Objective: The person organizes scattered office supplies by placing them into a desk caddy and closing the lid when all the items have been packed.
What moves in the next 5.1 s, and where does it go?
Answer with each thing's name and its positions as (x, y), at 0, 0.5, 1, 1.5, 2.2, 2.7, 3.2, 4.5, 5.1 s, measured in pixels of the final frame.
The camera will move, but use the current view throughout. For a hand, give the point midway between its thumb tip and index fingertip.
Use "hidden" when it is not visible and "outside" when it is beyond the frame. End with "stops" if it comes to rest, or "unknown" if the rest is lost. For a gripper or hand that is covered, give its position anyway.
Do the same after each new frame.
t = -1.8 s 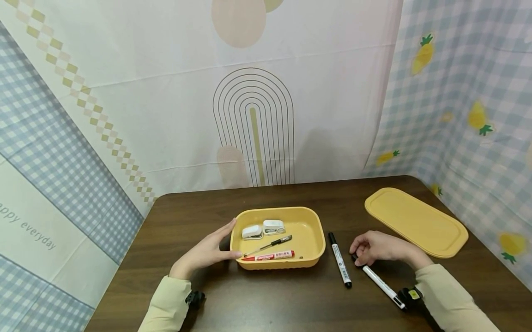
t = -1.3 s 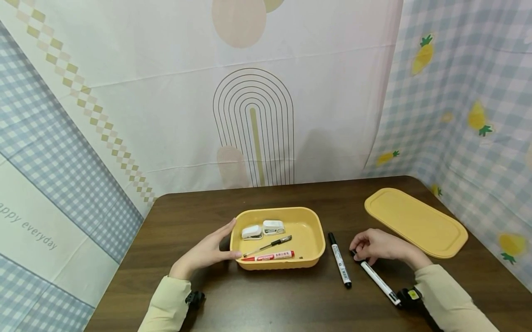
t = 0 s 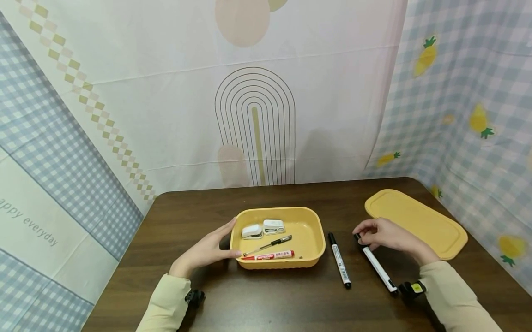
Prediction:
white marker with black cap: (377, 265) (375, 255) (372, 247) (370, 234) (358, 214) (348, 206) (329, 199) (289, 210) (280, 219)
right hand: (357, 236) (356, 228) (355, 220) (354, 208) (346, 192) (338, 182) (319, 176) (276, 191) (264, 203)

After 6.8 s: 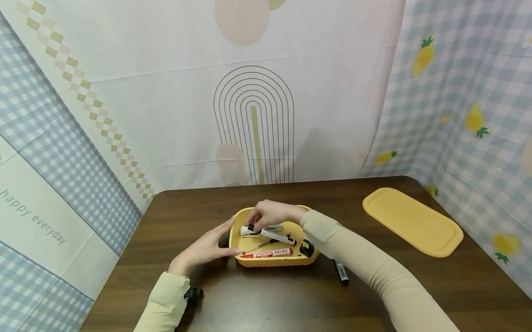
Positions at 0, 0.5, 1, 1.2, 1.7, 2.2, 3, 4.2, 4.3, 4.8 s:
white marker with black cap: (273, 235) (271, 235) (271, 235) (271, 236) (267, 250) stops
right hand: (252, 228) (251, 228) (251, 227) (251, 227) (250, 226) (251, 220) (269, 193) (322, 190) (324, 191) (329, 204)

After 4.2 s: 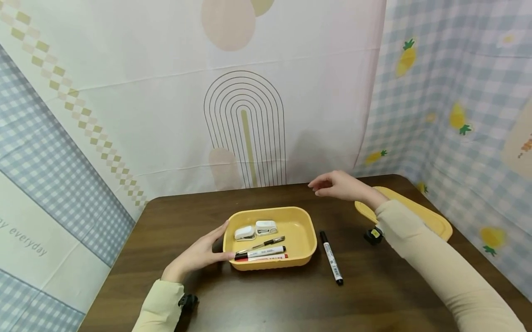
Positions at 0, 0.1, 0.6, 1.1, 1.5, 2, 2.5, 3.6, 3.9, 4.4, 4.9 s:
white marker with black cap: (331, 257) (331, 257) (331, 257) (331, 257) (331, 257) (329, 257) (330, 259) (339, 257) (342, 256) (348, 254) (352, 251)
right hand: (314, 190) (316, 192) (321, 204) (326, 219) (325, 231) (323, 238) (320, 241) (327, 243) (329, 241) (336, 239) (340, 233)

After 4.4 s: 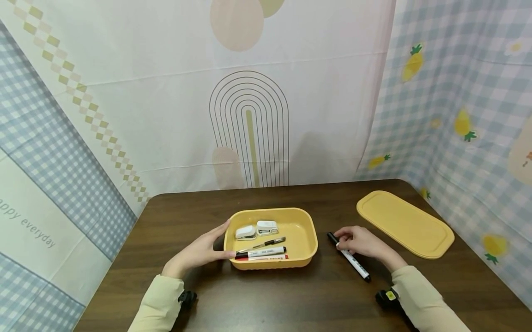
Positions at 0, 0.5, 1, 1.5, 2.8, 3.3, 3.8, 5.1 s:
white marker with black cap: (349, 256) (353, 254) (356, 244) (361, 229) (357, 207) (336, 199) (316, 192) (292, 197)
right hand: (337, 241) (341, 236) (345, 227) (350, 213) (344, 190) (324, 184) (304, 180) (278, 188)

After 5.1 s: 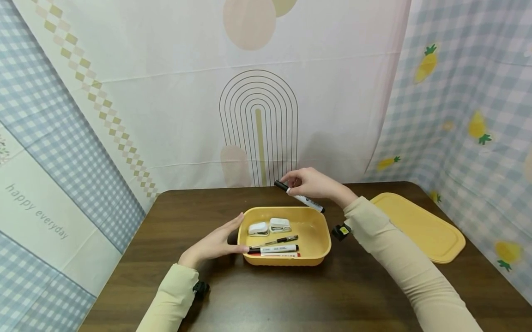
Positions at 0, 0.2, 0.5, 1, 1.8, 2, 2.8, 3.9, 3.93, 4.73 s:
white marker with black cap: (300, 196) (298, 201) (295, 211) (291, 219) (290, 226) (289, 226) (288, 231) stops
right hand: (286, 188) (284, 193) (281, 205) (277, 214) (276, 225) (275, 227) (279, 217) (324, 184) (326, 183) (369, 178)

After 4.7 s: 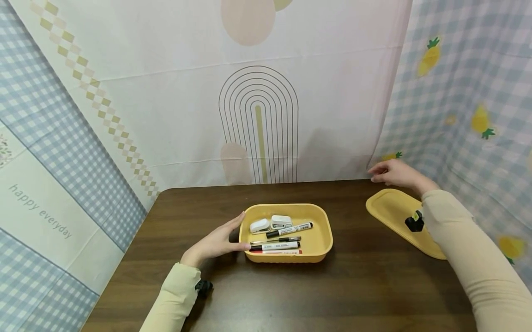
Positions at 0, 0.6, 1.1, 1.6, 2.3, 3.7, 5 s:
yellow plastic lid: (416, 223) (416, 223) (416, 223) (416, 223) (406, 223) (376, 224) (375, 224)
right hand: (371, 175) (407, 184) (425, 198) (427, 207) (423, 215) (401, 225) (400, 221)

